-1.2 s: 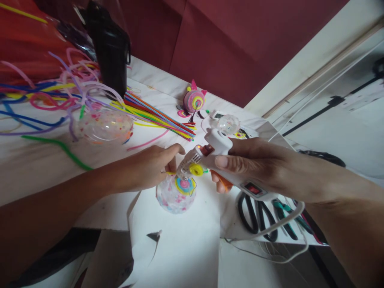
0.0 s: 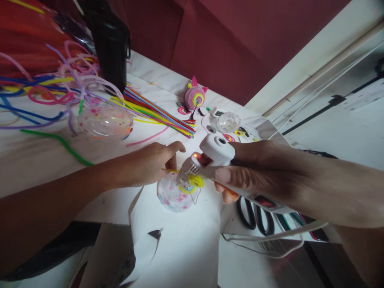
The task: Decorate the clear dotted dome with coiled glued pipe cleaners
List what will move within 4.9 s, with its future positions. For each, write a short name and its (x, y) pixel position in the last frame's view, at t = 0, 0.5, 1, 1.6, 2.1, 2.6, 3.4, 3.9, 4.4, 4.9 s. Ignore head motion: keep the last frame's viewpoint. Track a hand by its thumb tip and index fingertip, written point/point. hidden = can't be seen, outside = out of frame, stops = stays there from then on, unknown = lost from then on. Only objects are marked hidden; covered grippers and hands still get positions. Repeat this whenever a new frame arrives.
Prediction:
white hot glue gun: (217, 164) (232, 170) (250, 184) (258, 200) (272, 195) (261, 195) (268, 196) stops
yellow pipe cleaner: (173, 171) (176, 173) (177, 173) (172, 170) (175, 170) (178, 170) (177, 173) (177, 174) (180, 177) (178, 181)
left hand: (175, 171)/(186, 158) (170, 172)/(185, 159) (169, 172)/(181, 161) (166, 166)/(170, 153) unknown
right hand: (206, 176)/(220, 196) (229, 184)/(232, 199) (251, 182)/(242, 198) (265, 201)/(248, 201) (279, 196)/(265, 191) (266, 194)/(265, 192) (188, 196)/(193, 176) (191, 195)/(189, 175) (199, 192)/(186, 186) (195, 192)/(186, 188)

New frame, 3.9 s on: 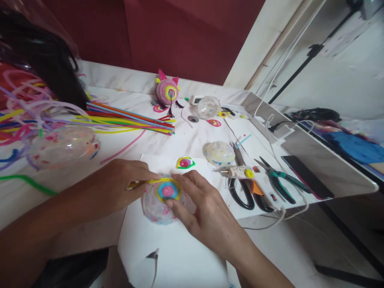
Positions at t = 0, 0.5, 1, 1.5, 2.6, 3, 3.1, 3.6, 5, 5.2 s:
yellow pipe cleaner: (156, 181) (158, 184) (156, 188) (155, 192) (154, 198) (156, 198) (155, 199) (155, 204) (162, 207) (161, 207)
left hand: (148, 184)/(163, 185) (149, 187)/(161, 190) (149, 192)/(147, 204) (148, 195)/(150, 204) (147, 202)/(149, 214) (149, 203)/(157, 207) (148, 204)/(157, 207) (145, 204)/(153, 208) (153, 201)/(154, 208) (153, 201)/(155, 206)
right hand: (170, 200)/(167, 178) (179, 194)/(166, 191) (177, 195)/(167, 192) (178, 195)/(169, 195) (170, 195)/(165, 198) (171, 195)/(164, 197) (173, 193)/(165, 197) (175, 190)/(168, 190) (174, 189)/(171, 195) (171, 188)/(170, 194)

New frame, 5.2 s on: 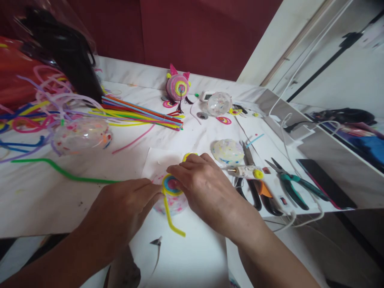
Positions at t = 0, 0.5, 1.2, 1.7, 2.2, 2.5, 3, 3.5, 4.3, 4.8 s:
yellow pipe cleaner: (166, 198) (167, 198) (167, 200) (168, 199) (168, 200) (168, 198) (172, 197) (175, 195) stops
left hand: (159, 190)/(160, 196) (159, 189)/(158, 198) (157, 186)/(160, 164) (159, 188)/(167, 157) (158, 188)/(168, 151) (159, 187)/(167, 151) (159, 189)/(167, 153) (158, 187)/(169, 154) (164, 185)/(172, 154) (165, 188)/(174, 155)
right hand: (176, 181)/(175, 186) (179, 181)/(172, 188) (180, 179)/(170, 186) (182, 177)/(168, 163) (173, 217)/(164, 179) (180, 209)/(165, 181) (182, 198)/(174, 195) (183, 197)/(179, 198) (184, 192)/(180, 191) (185, 191)/(180, 186)

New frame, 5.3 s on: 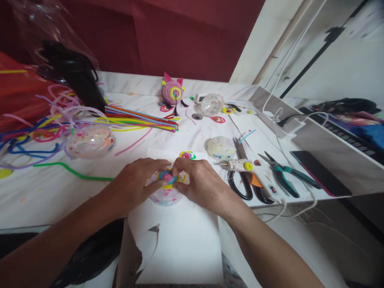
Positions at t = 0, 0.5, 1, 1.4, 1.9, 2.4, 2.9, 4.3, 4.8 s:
yellow pipe cleaner: (169, 186) (174, 183) (178, 182) stops
left hand: (167, 176)/(171, 167) (170, 179)/(173, 174) (169, 177)/(174, 180) (167, 177)/(172, 181) (167, 179)/(172, 181) (168, 179)/(174, 180) (169, 177)/(175, 176) (169, 177)/(175, 167) (164, 179)/(167, 162)
right hand: (178, 183)/(173, 178) (179, 181)/(174, 175) (185, 184)/(180, 182) (182, 176)/(180, 181) (181, 174)/(179, 168) (185, 175)/(180, 174) (180, 172)/(177, 173) (179, 178)/(175, 178) (182, 177)/(175, 173)

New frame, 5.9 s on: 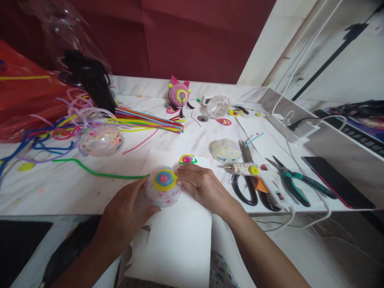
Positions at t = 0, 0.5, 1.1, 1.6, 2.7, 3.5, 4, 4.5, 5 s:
white hot glue gun: (257, 173) (257, 173) (257, 173) (257, 173) (257, 173) (252, 170) (254, 172) (252, 178) (249, 191)
clear dotted dome with pink and blue coil: (163, 186) (167, 182) (162, 175) (164, 175) (161, 177) (167, 176) stops
yellow pipe cleaner: (172, 184) (176, 179) (171, 174) (171, 173) (168, 176) (174, 175) (178, 175) (177, 176) (171, 185)
torn white paper sheet: (172, 224) (167, 223) (162, 218) (162, 218) (162, 218) (168, 216) stops
left hand: (151, 203)/(145, 181) (155, 192)/(155, 174) (160, 182)/(165, 164) (166, 173)/(166, 170) (156, 171)/(165, 169) unknown
right hand: (177, 182)/(172, 181) (181, 178)/(177, 177) (173, 179)/(172, 180) (178, 176)/(172, 177) (176, 176)/(171, 179) (267, 181)/(278, 171) (261, 177)/(265, 171) unknown

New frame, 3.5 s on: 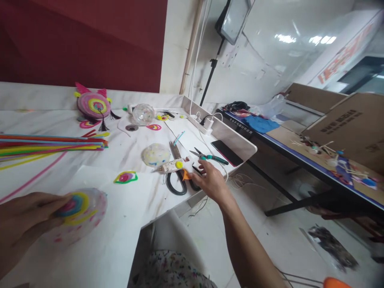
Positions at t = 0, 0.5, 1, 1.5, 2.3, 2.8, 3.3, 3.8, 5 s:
white hot glue gun: (182, 167) (185, 169) (178, 177) (165, 193) (148, 214) (121, 236) (115, 225) (105, 219) (89, 232)
clear dotted dome with pink and blue coil: (79, 219) (84, 216) (83, 217) (81, 219) (84, 221) (84, 221) (80, 225) (78, 228) (76, 230)
yellow pipe cleaner: (93, 211) (99, 208) (96, 210) (87, 227) (70, 237) (68, 235) (71, 230) (70, 232) (66, 235)
torn white paper sheet: (91, 271) (99, 265) stops

